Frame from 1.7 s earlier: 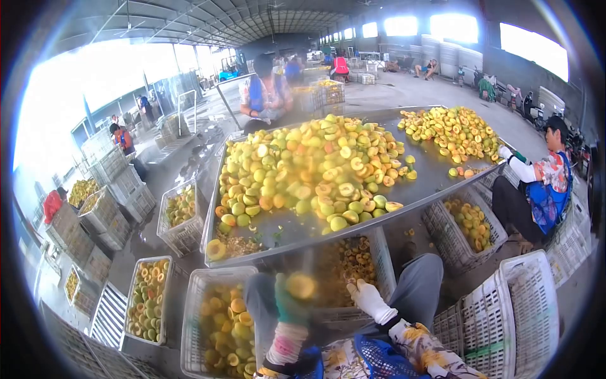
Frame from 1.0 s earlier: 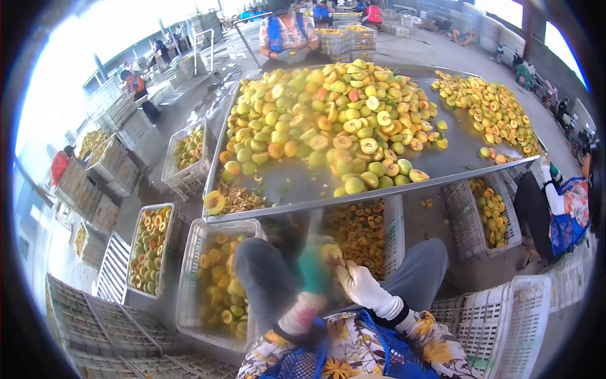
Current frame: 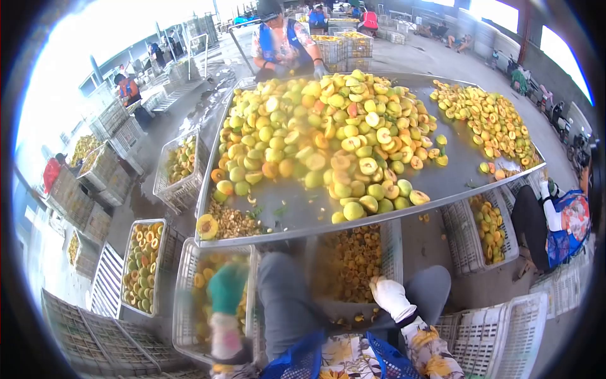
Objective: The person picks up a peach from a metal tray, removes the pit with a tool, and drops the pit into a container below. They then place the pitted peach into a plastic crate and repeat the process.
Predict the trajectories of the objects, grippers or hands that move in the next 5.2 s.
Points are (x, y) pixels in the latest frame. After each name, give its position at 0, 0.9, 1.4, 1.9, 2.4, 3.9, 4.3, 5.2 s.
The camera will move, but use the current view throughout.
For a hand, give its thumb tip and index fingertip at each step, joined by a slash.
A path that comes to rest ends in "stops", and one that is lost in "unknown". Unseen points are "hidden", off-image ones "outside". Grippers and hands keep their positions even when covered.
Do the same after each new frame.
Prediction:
metal pitting tool: (374, 282) (322, 119) (315, 131) (322, 171) hidden (346, 305) (351, 303) (366, 324)
bunch of peach halves: (303, 131) (305, 132) (304, 153) (308, 193) (292, 192) (302, 194) stops
peach half: hidden hidden hidden hidden hidden (335, 297) (343, 295) (359, 309)
left hand: (249, 267)/(246, 269) (300, 123)/(300, 116) (307, 134)/(302, 127) (307, 173)/(302, 160) (287, 213)/(281, 198) (323, 288)/(333, 283) (335, 285)/(342, 282) (356, 302)/(361, 290)
right hand: (372, 285)/(375, 285) (323, 122)/(323, 117) (317, 135)/(322, 133) (321, 175)/(327, 174) (323, 172)/(327, 171) (345, 313)/(350, 312) (351, 310)/(357, 311) (370, 326)/(358, 333)

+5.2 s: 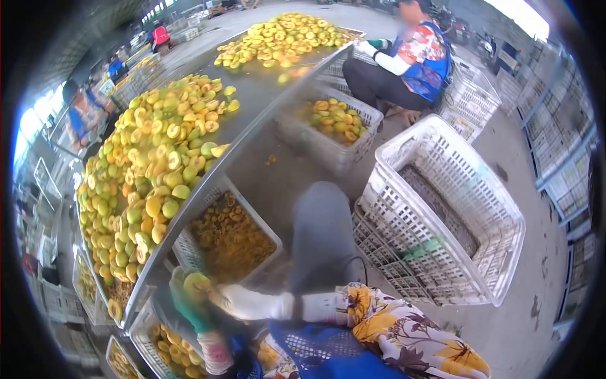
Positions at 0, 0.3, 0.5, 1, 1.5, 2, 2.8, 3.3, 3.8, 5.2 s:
metal pitting tool: (212, 293) (212, 293) (213, 293) (213, 293) (187, 274) hidden hidden (243, 285) (226, 268) (165, 349)
white plastic crate of pitted peaches: (170, 349) (170, 349) (170, 349) (170, 349) (170, 349) (177, 357) (184, 357) (185, 363) (183, 363) (187, 366)
peach half: (197, 285) (206, 276) (202, 278) (209, 279) (169, 277) hidden hidden hidden hidden hidden
left hand: (184, 281)/(186, 268) (193, 269)/(196, 264) (194, 267)/(200, 265) (196, 270)/(203, 268) (153, 276)/(160, 271) (224, 375)/(230, 377) (229, 376)/outside (236, 378)/(234, 377) (219, 370)/(212, 370) outside
right hand: (210, 293)/(223, 305) (216, 294)/(222, 303) (209, 293)/(218, 304) (206, 291)/(220, 303) (191, 267)/(196, 288) (281, 292)/(273, 292) (261, 297)/(270, 302) (252, 287)/(255, 280) (229, 277)/(238, 267) (164, 345)/(162, 343)

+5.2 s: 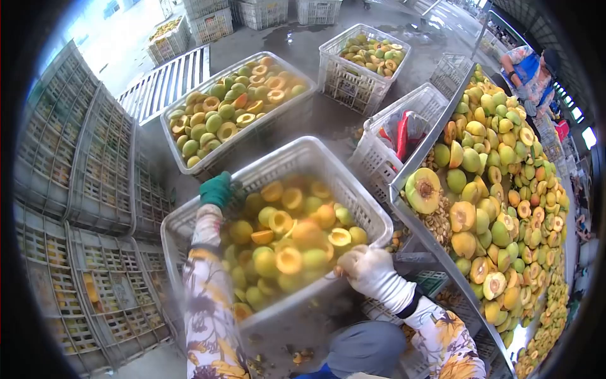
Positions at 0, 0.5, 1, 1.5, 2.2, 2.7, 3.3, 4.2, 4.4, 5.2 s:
metal pitting tool: (339, 271) (366, 296) (405, 328) (442, 354) outside outside outside outside (448, 369) (462, 378)
white plastic crate of pitted peaches: (279, 237) (287, 256) (289, 254) (272, 253) stops
peach half: hidden hidden hidden hidden (499, 351) outside outside (464, 372) hidden hidden
left hand: (238, 185)/(227, 182) (245, 216)/(232, 213) (242, 213)/(230, 206) (479, 278)/(488, 252) (515, 337)/(512, 329) outside outside (470, 364)/(469, 363) (402, 326)/(403, 308) (514, 323)/(508, 316)
right hand: (347, 271)/(351, 270) (365, 291)/(367, 288) (369, 280)/(368, 280) (436, 359)/(444, 350) outside outside outside outside (444, 371)/(446, 369) outside

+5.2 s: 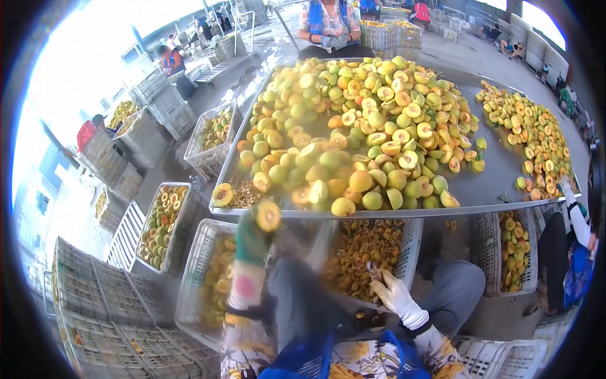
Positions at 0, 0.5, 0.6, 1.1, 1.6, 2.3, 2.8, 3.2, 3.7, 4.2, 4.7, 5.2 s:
metal pitting tool: (373, 271) (345, 281) (344, 281) (339, 280) (335, 286) (373, 281) (358, 285) (333, 271) (338, 278) (337, 273) (331, 281) (333, 284)
peach half: (268, 216) (333, 270) (334, 271) (331, 267) (328, 272) hidden hidden hidden hidden hidden hidden hidden
peach half: hidden hidden hidden hidden hidden hidden hidden (318, 257) (330, 267) (329, 261) (321, 272) (324, 270)
left hand: (252, 207)/(268, 206) (318, 261)/(332, 251) (324, 262)/(333, 256) (321, 261)/(328, 256) (325, 261)/(330, 259) (251, 255)/(242, 247) (301, 189)/(292, 187) (291, 241)/(316, 236) (323, 256)/(325, 250) (321, 252)/(324, 248) (315, 261)/(319, 253) (314, 267)/(320, 258)
right hand: (375, 284)/(374, 277) (340, 291)/(351, 286) (341, 291)/(351, 287) (337, 288)/(341, 283) (329, 289)/(332, 295) (367, 289)/(373, 287) (358, 287)/(364, 285) (333, 283)/(339, 275) (335, 284)/(341, 280) (334, 277)/(335, 271) (330, 287)/(339, 290) (331, 284)/(328, 298)

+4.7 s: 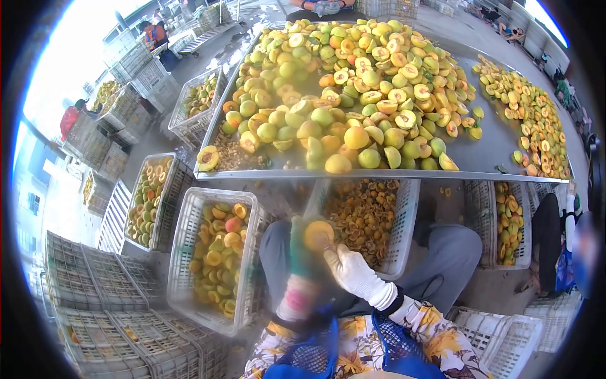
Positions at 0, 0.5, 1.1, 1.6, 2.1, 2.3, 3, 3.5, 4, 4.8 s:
metal pitting tool: (329, 245) (331, 248) (335, 252) (335, 258) (368, 241) (357, 253) (339, 209) (370, 231) (350, 232) (343, 252)
peach half: (318, 235) (321, 233) (332, 233) (331, 241) hidden hidden hidden hidden hidden hidden
peach half: hidden hidden hidden hidden hidden hidden (323, 213) (329, 229) (338, 228) (339, 234)
left hand: (310, 223)/(315, 214) (309, 230)/(316, 219) (324, 221)/(328, 216) (326, 232)/(335, 222) (226, 206)/(224, 200) (249, 137)/(240, 126) (288, 194)/(325, 186) (300, 215)/(330, 209) (325, 220)/(338, 211) (329, 223)/(338, 218)
right hand: (328, 252)/(337, 256) (330, 249)/(326, 264) (332, 249)/(339, 269) (342, 251)/(335, 273) (363, 246)/(373, 244) (355, 253)/(365, 250) (337, 215)/(340, 203) (360, 246)/(368, 244) (351, 244)/(356, 248) (345, 248)/(342, 269)

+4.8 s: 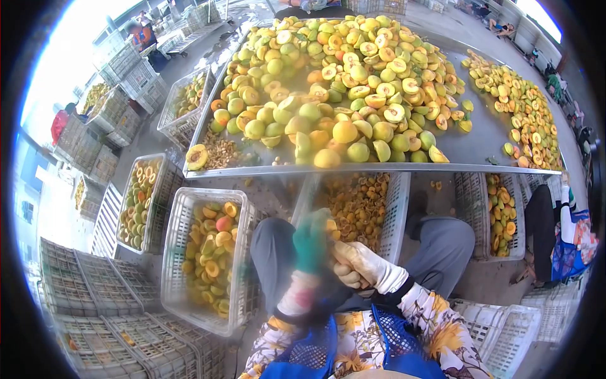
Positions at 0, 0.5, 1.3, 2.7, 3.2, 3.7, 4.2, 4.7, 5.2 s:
metal pitting tool: (334, 246) (342, 241) (367, 226) (340, 233) (336, 235) (327, 241) (355, 243) (366, 238) (351, 213)
peach half: (329, 228) (233, 223) hidden hidden hidden hidden hidden hidden hidden
peach half: hidden hidden (299, 181) (332, 220) (329, 221) (320, 225) hidden hidden hidden
peach half: hidden hidden hidden hidden hidden hidden hidden (254, 129) (330, 227)
left hand: (319, 217)/(328, 212) (226, 212)/(230, 207) (286, 165)/(304, 162) (327, 205)/(332, 202) (321, 213)/(323, 206) (318, 211)/(326, 210) (223, 222)/(218, 215) (274, 142)/(267, 134) (334, 231)/(329, 205)
right hand: (336, 242)/(334, 263) (351, 248)/(348, 255) (365, 235)/(366, 232) (338, 231)/(334, 250) (336, 230)/(332, 250) (324, 234)/(328, 256) (352, 253)/(357, 249) (365, 242)/(372, 239) (344, 227)/(346, 220)

